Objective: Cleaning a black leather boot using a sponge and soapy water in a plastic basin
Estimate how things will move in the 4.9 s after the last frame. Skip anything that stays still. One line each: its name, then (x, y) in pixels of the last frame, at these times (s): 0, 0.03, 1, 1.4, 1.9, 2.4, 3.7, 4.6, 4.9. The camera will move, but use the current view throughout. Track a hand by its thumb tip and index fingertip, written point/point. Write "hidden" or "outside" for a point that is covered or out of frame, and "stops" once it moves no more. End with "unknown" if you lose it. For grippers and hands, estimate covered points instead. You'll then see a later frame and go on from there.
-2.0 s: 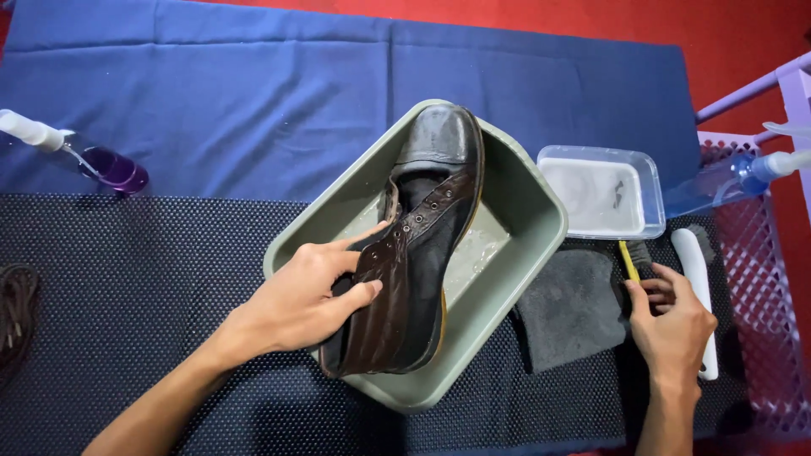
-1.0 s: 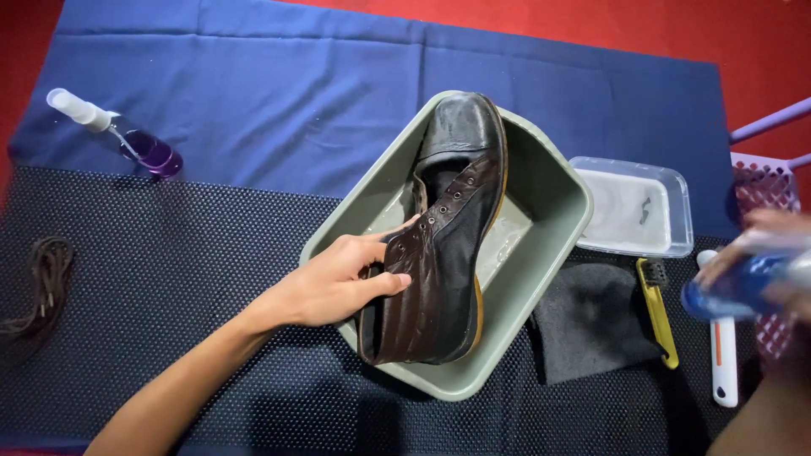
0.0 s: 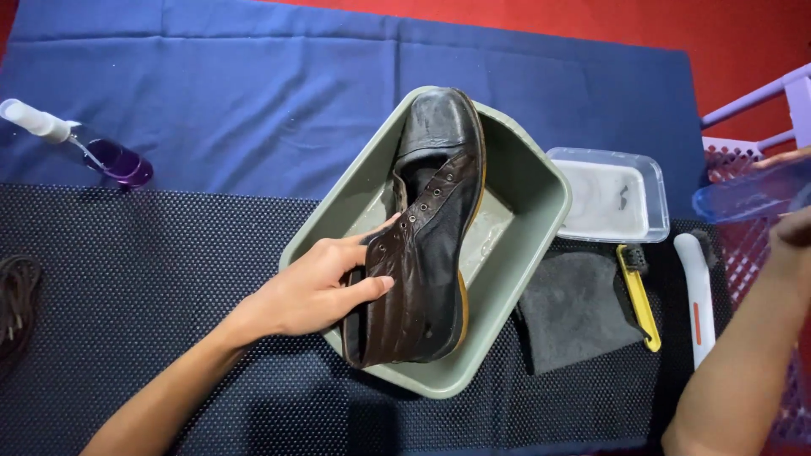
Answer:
yellow scrub brush: (639, 298) (639, 298) (655, 290) (667, 251) (617, 227) (629, 219) (488, 289) (489, 292) (483, 311)
blue spray bottle: (757, 193) (758, 191) (717, 187) stops
left hand: (388, 279)/(393, 285) (389, 279)/(398, 280) (390, 280)/(403, 274) (390, 280)/(401, 277) (392, 279)/(405, 276) (390, 280)/(408, 272) (392, 278)/(412, 260) (394, 277)/(404, 270) (395, 276)/(400, 270)

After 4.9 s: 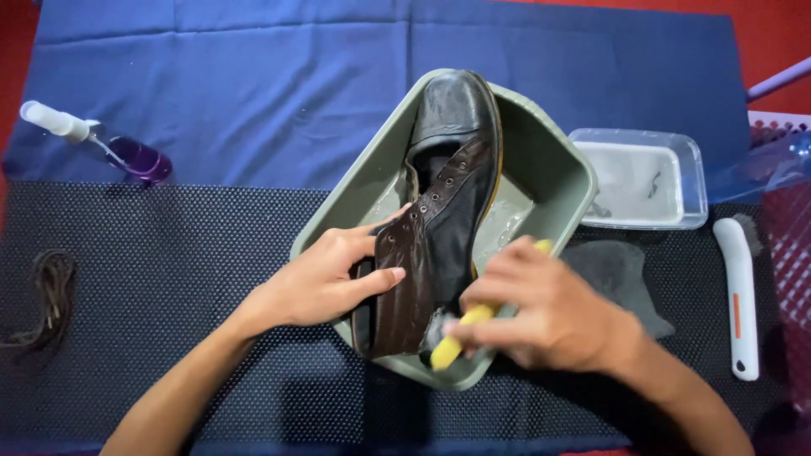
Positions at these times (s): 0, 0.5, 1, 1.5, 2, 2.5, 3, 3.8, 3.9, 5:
yellow scrub brush: (482, 313) (496, 305) (503, 289) (494, 295) (491, 305) (494, 299) (499, 285) (461, 311) (455, 314) (422, 351)
left hand: (403, 271)/(410, 263) (404, 270)/(418, 258) (404, 270)/(415, 263) (404, 269)/(422, 254) (403, 272)/(420, 253) (403, 271)/(411, 264) (364, 273)/(415, 209) (392, 287)/(402, 254) (397, 293)/(405, 246) (392, 331)/(428, 247)
right hand: (481, 323)/(456, 323) (488, 321)/(473, 319) (492, 311)/(475, 307) (482, 322)/(462, 317) (477, 325)/(455, 321) (476, 325)/(452, 323) (475, 317)/(456, 310) (449, 326)/(426, 322) (444, 336)/(417, 331) (403, 366)/(390, 364)

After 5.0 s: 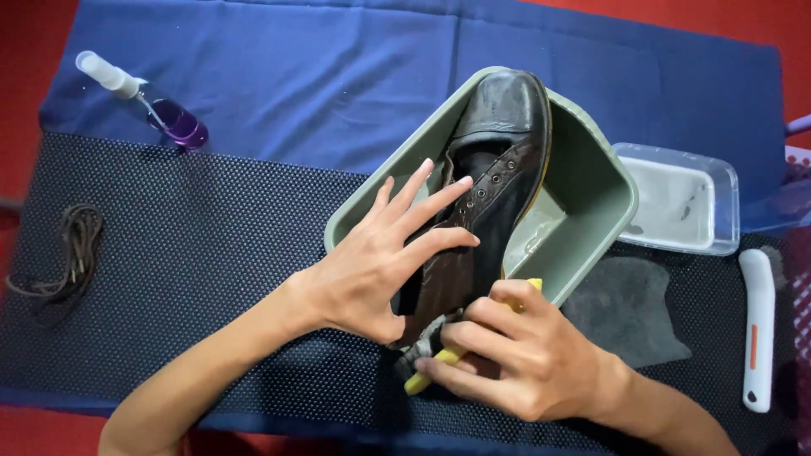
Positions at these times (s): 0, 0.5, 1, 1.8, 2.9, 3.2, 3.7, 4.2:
yellow scrub brush: (463, 345) (469, 349) (468, 351) (481, 345) (485, 329) (510, 311) (512, 310) (501, 324)
left hand: (422, 323)/(471, 243) (426, 316)/(462, 235) (422, 313)/(460, 239) (422, 314)/(461, 237) (423, 315)/(465, 235) (425, 317)/(465, 234) (425, 317)/(465, 232) (433, 301)/(473, 271)
right hand: (442, 357)/(429, 353) (446, 371)/(425, 357) (436, 377)/(422, 363) (455, 359)/(441, 347) (463, 349)/(441, 337) (490, 332)/(458, 325) (494, 339)/(457, 325) (487, 336)/(460, 320)

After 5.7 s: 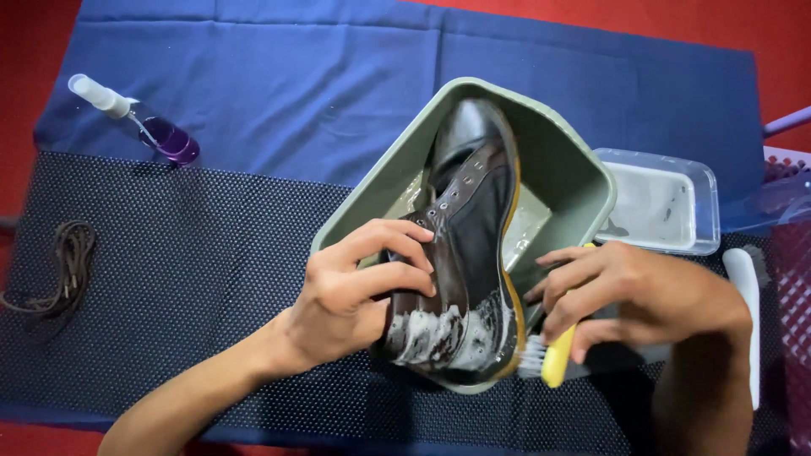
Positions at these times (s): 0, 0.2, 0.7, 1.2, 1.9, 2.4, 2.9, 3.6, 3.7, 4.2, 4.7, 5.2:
yellow scrub brush: (565, 327) (589, 323) (487, 352) (480, 339) (478, 325) (446, 308) (443, 329) (457, 327) (467, 329) (473, 310) (485, 311) (505, 349)
left hand: (411, 274)/(429, 289) (418, 281)/(437, 289) (436, 299)/(440, 295) (431, 330)/(448, 281) (434, 315)/(458, 270) (440, 325)/(456, 264) (431, 313)/(455, 252) (434, 329)/(454, 253) (429, 318)/(455, 253) (441, 334)/(457, 256) (444, 334)/(461, 283) (443, 330)/(464, 277)
right hand: (569, 358)/(546, 346) (598, 341)/(568, 326) (474, 370)/(448, 363) (438, 385)/(416, 371) (431, 381)/(408, 371) (426, 337)/(400, 341) (386, 380)/(381, 370) (404, 378)/(385, 368) (408, 378)/(388, 368) (448, 344)/(421, 351) (472, 343)/(440, 350) (461, 387)/(440, 377)

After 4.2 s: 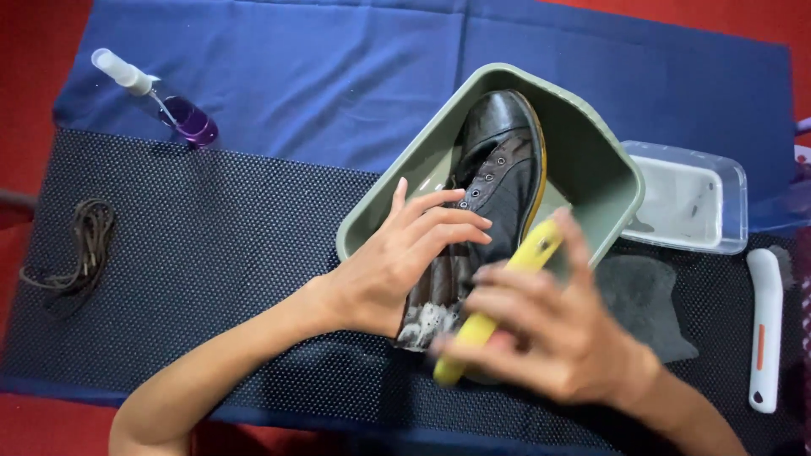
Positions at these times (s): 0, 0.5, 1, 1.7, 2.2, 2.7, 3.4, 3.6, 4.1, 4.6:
yellow scrub brush: (498, 300) (510, 301) (528, 340) (537, 351) (512, 353) (535, 370) (543, 359) (581, 316) (573, 273) (575, 239)
left hand: (462, 323)/(481, 245) (465, 324)/(484, 273) (464, 319)/(487, 266) (449, 321)/(467, 276) (453, 318)/(466, 282) (447, 316)/(466, 285) (454, 316)/(471, 279) (455, 316)/(474, 272) (460, 310)/(475, 270) (461, 299)/(474, 267)
right hand: (471, 333)/(443, 339) (495, 333)/(462, 339) (482, 376)/(461, 366) (464, 371)/(459, 371) (438, 378)/(429, 367) (471, 387)/(466, 383) (492, 385)/(480, 379) (555, 337)/(500, 345) (568, 304)/(525, 309) (586, 277)/(532, 269)

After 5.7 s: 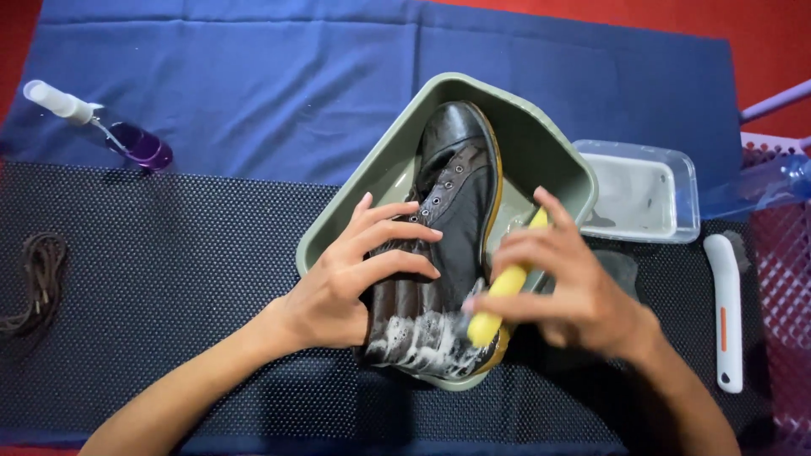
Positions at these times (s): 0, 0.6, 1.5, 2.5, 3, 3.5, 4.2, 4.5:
yellow scrub brush: (509, 279) (526, 240) (515, 301) (502, 283) (489, 270) (514, 250) (516, 297) (529, 291)
right hand: (519, 289)/(469, 294) (533, 275)/(487, 269) (518, 305)/(479, 319) (522, 309)/(458, 301) (502, 305)/(444, 298) (532, 274)/(476, 273) (523, 301)/(481, 321) (518, 323)/(478, 327)

